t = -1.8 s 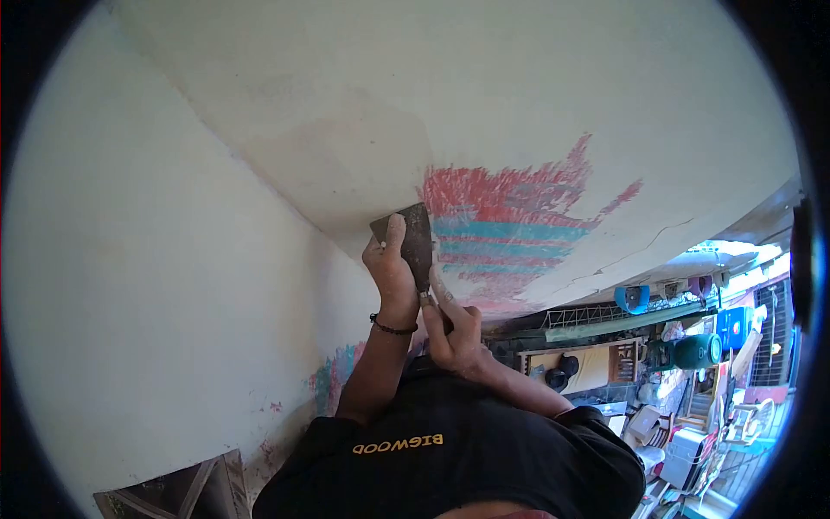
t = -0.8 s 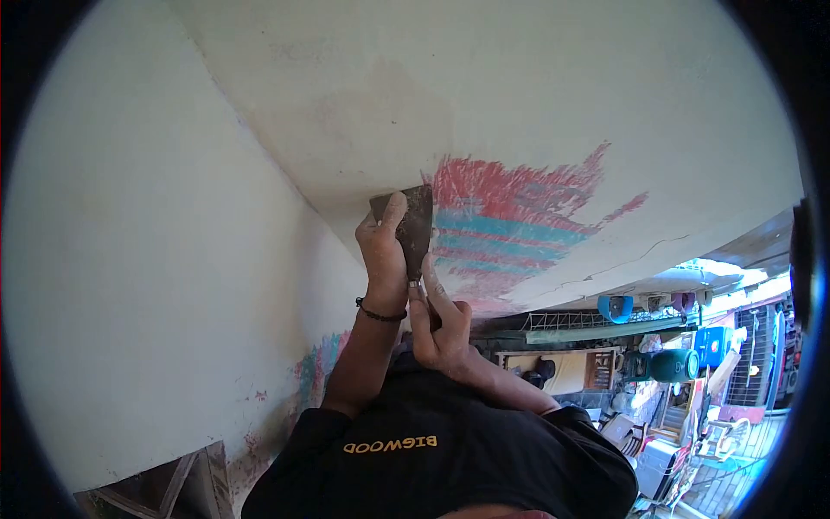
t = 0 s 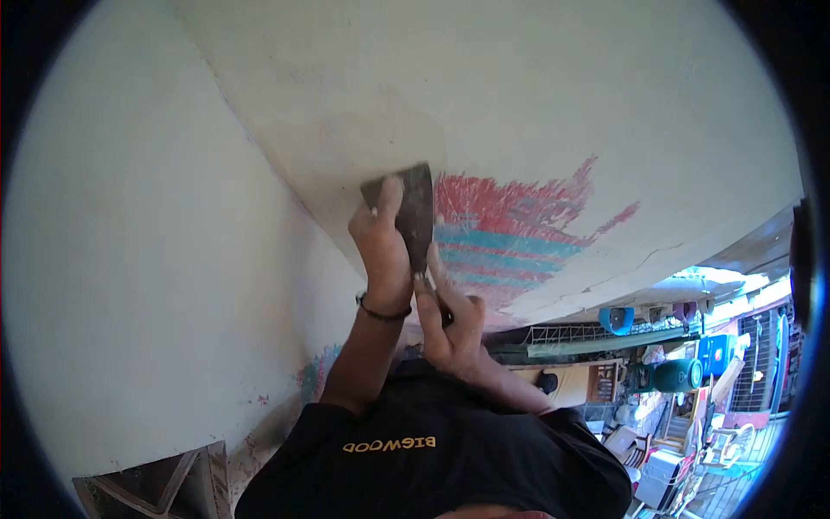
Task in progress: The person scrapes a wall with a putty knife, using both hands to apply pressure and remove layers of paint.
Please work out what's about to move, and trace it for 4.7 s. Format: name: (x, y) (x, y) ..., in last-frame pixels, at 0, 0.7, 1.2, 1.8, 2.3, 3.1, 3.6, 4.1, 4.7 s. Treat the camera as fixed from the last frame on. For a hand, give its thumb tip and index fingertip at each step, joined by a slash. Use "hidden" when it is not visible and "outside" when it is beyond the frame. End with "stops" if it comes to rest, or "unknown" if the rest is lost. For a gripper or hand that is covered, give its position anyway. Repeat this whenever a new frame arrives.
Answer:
metal putty knife with wooden handle: (415, 227) (423, 230) (432, 249) (426, 240) (416, 241) (417, 229) (422, 249) (418, 236) (428, 243)
left hand: (393, 184)/(405, 190) (400, 178)/(413, 180) (409, 195)/(424, 210) (401, 188)/(416, 200) (386, 192)/(401, 199) (389, 180)/(397, 177) (401, 199)/(408, 205) (397, 193)/(405, 201) (406, 195)/(415, 208)
right hand: (430, 293)/(437, 248) (440, 300)/(445, 257) (445, 306)/(453, 264) (441, 308)/(448, 261) (437, 307)/(441, 263) (430, 299)/(435, 258) (433, 306)/(437, 265) (429, 303)/(434, 260) (437, 303)/(443, 259)

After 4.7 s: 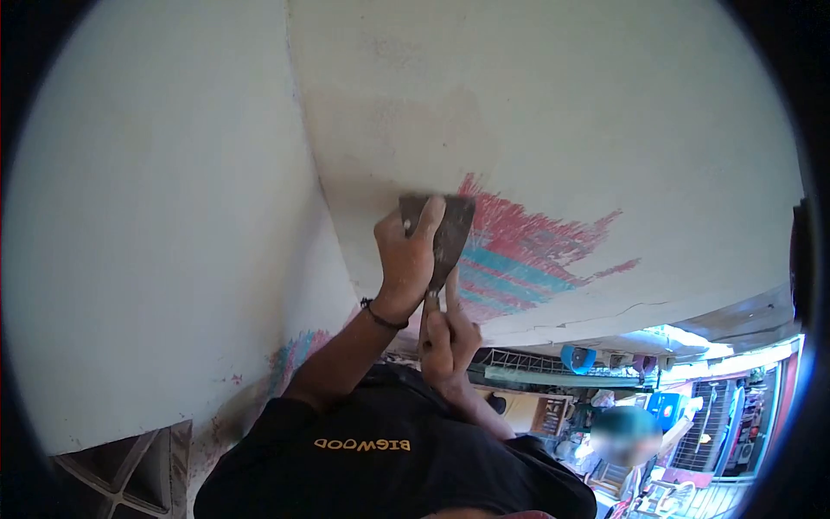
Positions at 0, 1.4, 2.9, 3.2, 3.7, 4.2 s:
metal putty knife with wooden handle: (444, 252) (433, 254) (431, 238) (431, 242) (424, 249) (416, 248)
left hand: (435, 199)/(437, 213) (435, 219)/(424, 211) (434, 200)/(428, 190) (435, 197)/(430, 191) (429, 204)/(427, 197) (418, 207)/(415, 200)
right hand: (440, 312)/(455, 270) (433, 312)/(446, 268) (422, 306)/(439, 264) (423, 306)/(438, 273) (414, 311)/(430, 273) (402, 308)/(424, 269)

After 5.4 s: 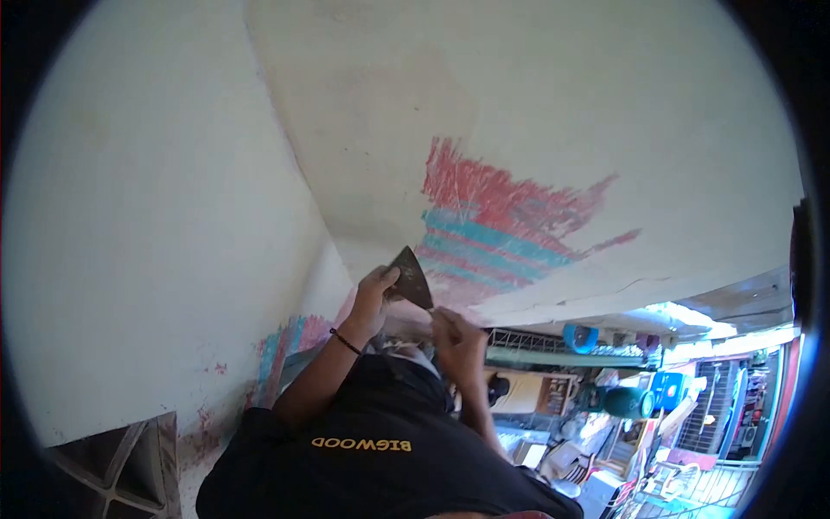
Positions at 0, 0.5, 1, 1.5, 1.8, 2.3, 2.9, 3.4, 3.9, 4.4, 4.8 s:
metal putty knife with wooden handle: (415, 287) (490, 319) (476, 264) (487, 298) (495, 324) (418, 273) (409, 273) (405, 271) (405, 270) stops
left hand: (395, 269)/(402, 269) (392, 279)/(399, 279) (381, 294)/(392, 295) (408, 290)/(402, 306) (407, 281)/(403, 294) (405, 266)/(411, 256) (409, 258)/(410, 258) (407, 255)/(408, 255) (403, 258)/(403, 257) (405, 253)/(405, 251) (406, 249)/(406, 248)
right hand: (439, 321)/(444, 305) (498, 321)/(493, 309) (510, 296)/(513, 282) (499, 302)/(502, 291) (499, 332)/(505, 313) (428, 307)/(429, 296) (406, 292)/(398, 309) (400, 287)/(389, 310) (400, 283)/(392, 314) (403, 275)/(397, 299) (401, 278)/(397, 303)

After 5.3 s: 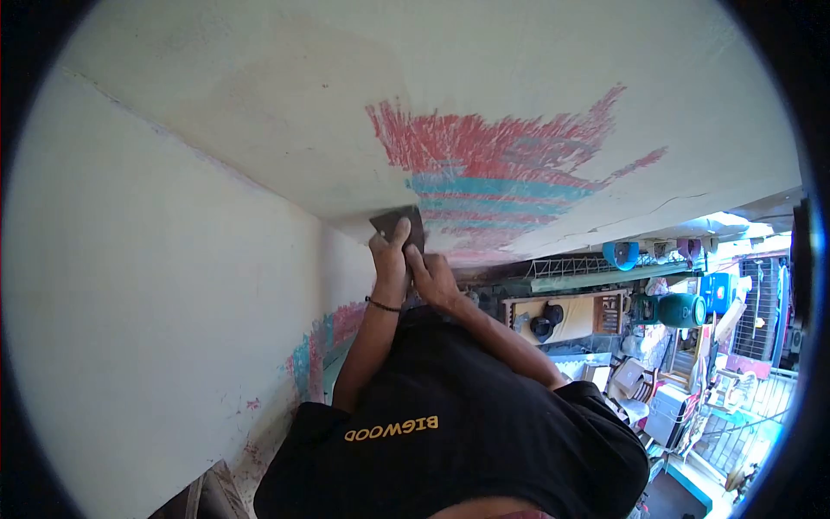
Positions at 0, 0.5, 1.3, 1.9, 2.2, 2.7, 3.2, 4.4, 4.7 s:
left hand: (405, 220)/(405, 217) (405, 220)/(405, 220) (402, 212)/(405, 208) (404, 210)/(409, 208) (399, 213)/(404, 216) stops
right hand: (410, 250)/(416, 272) (411, 249)/(416, 274) (411, 247)/(415, 272) (426, 272)/(426, 280) (423, 276)/(423, 284) (425, 268)/(423, 283) (428, 271)/(426, 285) (430, 273)/(430, 264) (433, 281)/(435, 261)

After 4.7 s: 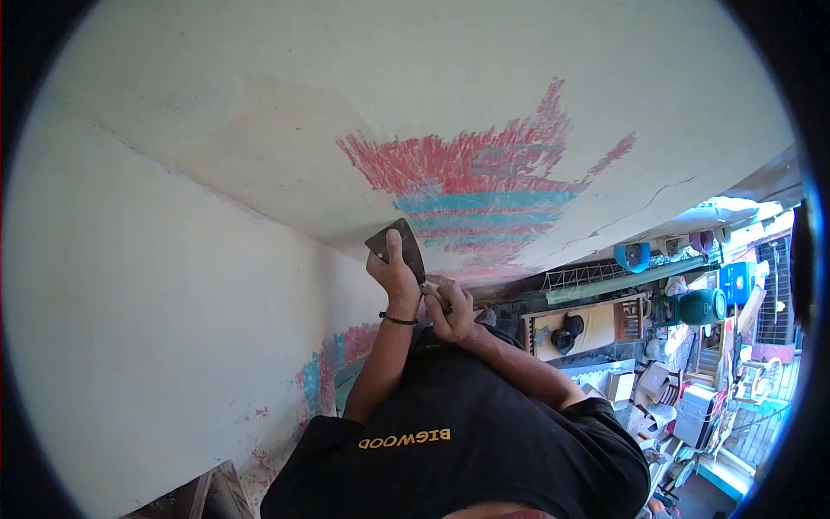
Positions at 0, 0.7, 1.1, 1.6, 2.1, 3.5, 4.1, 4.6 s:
metal putty knife with wooden handle: (411, 254) (410, 244) (416, 254) (415, 249) (416, 254) (399, 240) (455, 283) (469, 290)
left hand: (391, 229)/(395, 228) (389, 221)/(397, 223) (395, 226)/(400, 227) (395, 224)/(397, 225) (393, 224)/(398, 224) (370, 212)/(385, 214) (434, 256)/(429, 268) (439, 264)/(429, 278)
right hand: (431, 296)/(432, 277) (432, 288)/(429, 265) (437, 290)/(437, 269) (431, 289)/(430, 284) (432, 292)/(430, 284) (424, 282)/(428, 274) (492, 307)/(494, 303) (510, 304)/(510, 297)

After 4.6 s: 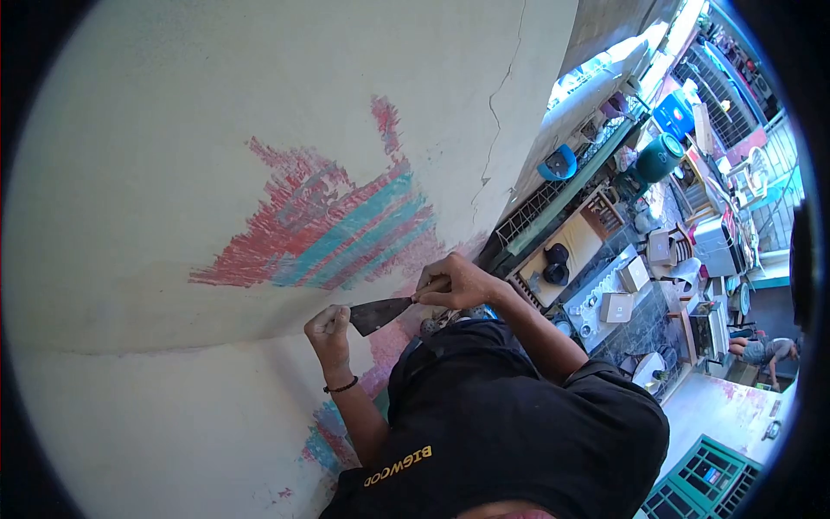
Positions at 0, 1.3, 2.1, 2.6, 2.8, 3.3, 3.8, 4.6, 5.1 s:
metal putty knife with wooden handle: (384, 310) (308, 302) (297, 307) (300, 305) (310, 300) (305, 304) (314, 301) (324, 299) (328, 297)
left hand: (344, 305)/(346, 321) (296, 285)/(328, 276) (321, 315)/(319, 308) (342, 334)/(314, 305) (340, 328)/(321, 302) (333, 346)/(307, 311) (331, 344)/(318, 307) (310, 324)/(326, 299) (307, 324)/(331, 307)
right hand: (427, 299)/(425, 293) (293, 333)/(290, 322) (293, 366)/(314, 358) (292, 366)/(304, 360) (300, 347)/(316, 345) (300, 355)/(321, 352) (306, 362)/(323, 354) (320, 363)/(331, 352) (323, 355)/(331, 344)

